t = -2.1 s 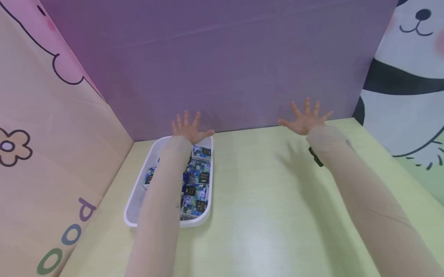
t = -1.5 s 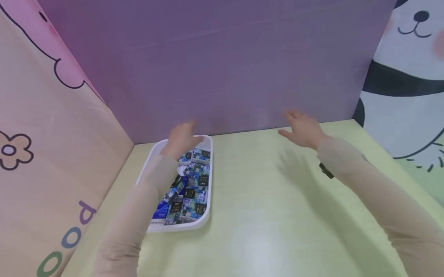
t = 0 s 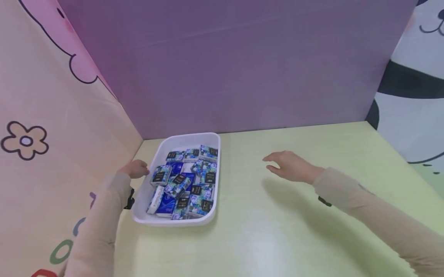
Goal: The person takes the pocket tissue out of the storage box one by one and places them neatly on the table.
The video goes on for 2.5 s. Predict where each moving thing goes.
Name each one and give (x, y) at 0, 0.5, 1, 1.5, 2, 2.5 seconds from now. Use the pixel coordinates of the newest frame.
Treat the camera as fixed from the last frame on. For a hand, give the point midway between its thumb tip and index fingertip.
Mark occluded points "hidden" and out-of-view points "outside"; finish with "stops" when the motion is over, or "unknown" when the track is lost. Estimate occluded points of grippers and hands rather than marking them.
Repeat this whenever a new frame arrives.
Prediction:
right hand: (267, 165) (249, 167) (218, 166) (209, 174) (206, 174) (203, 171)

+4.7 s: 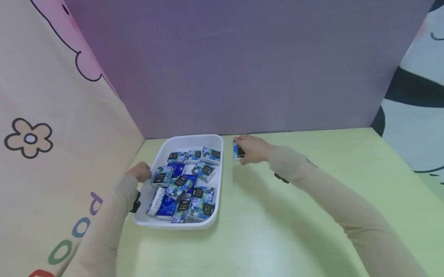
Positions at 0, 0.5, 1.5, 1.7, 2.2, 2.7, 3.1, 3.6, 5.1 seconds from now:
blue floral pocket tissue pack: (240, 150) (271, 152) (296, 151) (300, 151) (301, 152) (301, 153) (301, 153) (301, 153) (304, 152)
right hand: (237, 150) (269, 153) (296, 149) (299, 150) (300, 153) (300, 152) (300, 153) (300, 152) (248, 154)

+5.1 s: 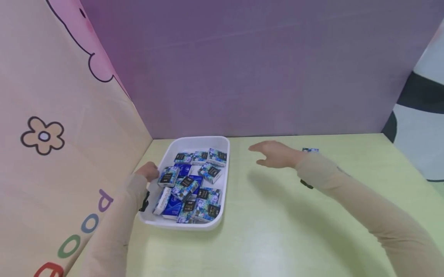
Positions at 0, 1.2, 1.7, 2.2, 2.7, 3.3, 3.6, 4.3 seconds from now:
right hand: (254, 156) (212, 196) (209, 196) (207, 196) (207, 198) (206, 197) (207, 198) (208, 201)

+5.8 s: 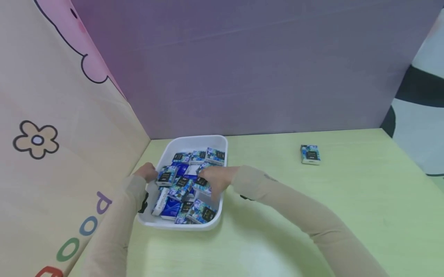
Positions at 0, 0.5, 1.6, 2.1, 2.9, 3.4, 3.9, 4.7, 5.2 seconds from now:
blue floral pocket tissue pack: (203, 185) (207, 173) (256, 157) (271, 158) (280, 157) (282, 154) (283, 153) (290, 152) (293, 152)
right hand: (206, 190) (210, 176) (258, 158) (272, 160) (281, 160) (285, 160) (286, 155) (293, 158) (295, 159)

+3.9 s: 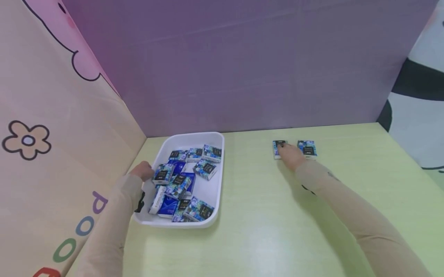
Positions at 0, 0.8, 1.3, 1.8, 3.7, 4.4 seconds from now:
blue floral pocket tissue pack: (280, 149) (287, 148) (290, 149) stops
right hand: (283, 151) (289, 154) (292, 155) (293, 156) (210, 167) (206, 170)

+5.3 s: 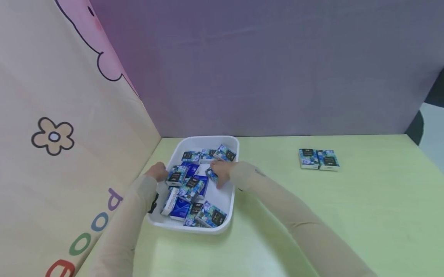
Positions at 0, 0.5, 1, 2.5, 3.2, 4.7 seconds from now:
blue floral pocket tissue pack: (214, 175) (214, 176) (214, 176) (219, 161) (240, 153) (281, 158)
right hand: (214, 175) (217, 180) (218, 180) (221, 164) (242, 157) (282, 165)

